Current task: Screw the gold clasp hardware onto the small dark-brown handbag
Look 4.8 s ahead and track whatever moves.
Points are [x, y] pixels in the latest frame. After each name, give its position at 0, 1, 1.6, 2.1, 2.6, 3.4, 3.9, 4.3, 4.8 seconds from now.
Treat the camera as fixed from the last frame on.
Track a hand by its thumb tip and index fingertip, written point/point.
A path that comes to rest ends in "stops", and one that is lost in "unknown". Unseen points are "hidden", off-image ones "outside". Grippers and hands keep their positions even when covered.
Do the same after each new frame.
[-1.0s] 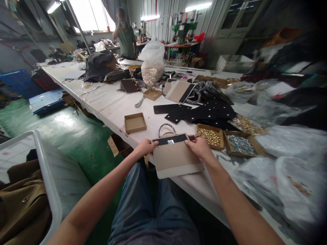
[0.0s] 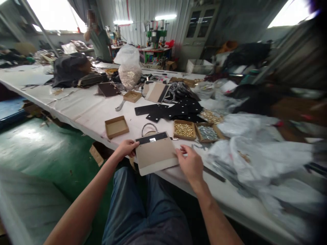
handbag panel with handle: [156, 152] hidden [151, 153] [148, 155] [148, 155] [152, 157] [152, 155] stops
small metal backing plate: hidden [188, 152] [166, 143] [142, 143] [142, 144] [139, 143] [132, 144] [133, 144] [135, 143]
right hand: [179, 150]/[180, 146] [190, 156]/[188, 154] [168, 145]/[169, 145] [141, 145]/[143, 143] [141, 145]/[144, 143] [137, 149]/[135, 142] [134, 148]/[132, 144] [135, 147]/[133, 144] [137, 146]/[135, 143]

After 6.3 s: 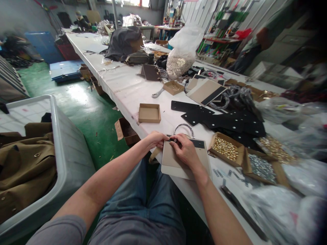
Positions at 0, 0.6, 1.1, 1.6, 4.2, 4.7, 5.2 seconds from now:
handbag panel with handle: [183, 159] [184, 159] [184, 159] [184, 159] hidden [190, 158] [188, 157]
right hand: [172, 142]/[170, 140] [173, 142]/[171, 139] [173, 140]/[174, 138] [172, 140]/[171, 139] [177, 141]/[179, 140] [177, 138]/[175, 137] [174, 137]/[172, 135]

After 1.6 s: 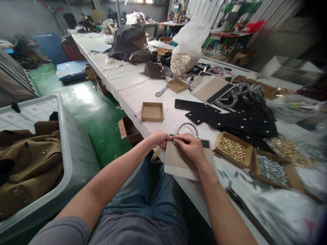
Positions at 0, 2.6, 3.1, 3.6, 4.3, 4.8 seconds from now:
handbag panel with handle: [188, 159] hidden [194, 157] [191, 157] [189, 155] [184, 153]
right hand: [175, 139]/[174, 138] [180, 140]/[182, 139] [180, 137]/[178, 136] [177, 136]/[175, 134] [176, 135]/[174, 134] [174, 136]/[173, 136]

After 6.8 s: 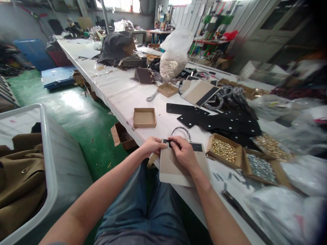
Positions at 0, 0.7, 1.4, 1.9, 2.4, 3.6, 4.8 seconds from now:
handbag panel with handle: [182, 163] [186, 165] [180, 163] [177, 162] [175, 161] [177, 161] [176, 164]
flat dark metal tool: [242, 214] [231, 200] [210, 157] [183, 143] [180, 143] [178, 134] [181, 142]
left hand: [172, 147]/[167, 148] [167, 147]/[167, 149] [165, 147]/[164, 149] [169, 147]/[166, 150] [165, 149]/[163, 151] [165, 150]/[165, 152] [166, 151]/[164, 153]
right hand: [173, 142]/[168, 139] [225, 187]/[233, 184] [197, 141]/[195, 141] [168, 126]/[171, 142] [159, 127]/[163, 141] [162, 116]/[171, 127] [161, 127]/[169, 142]

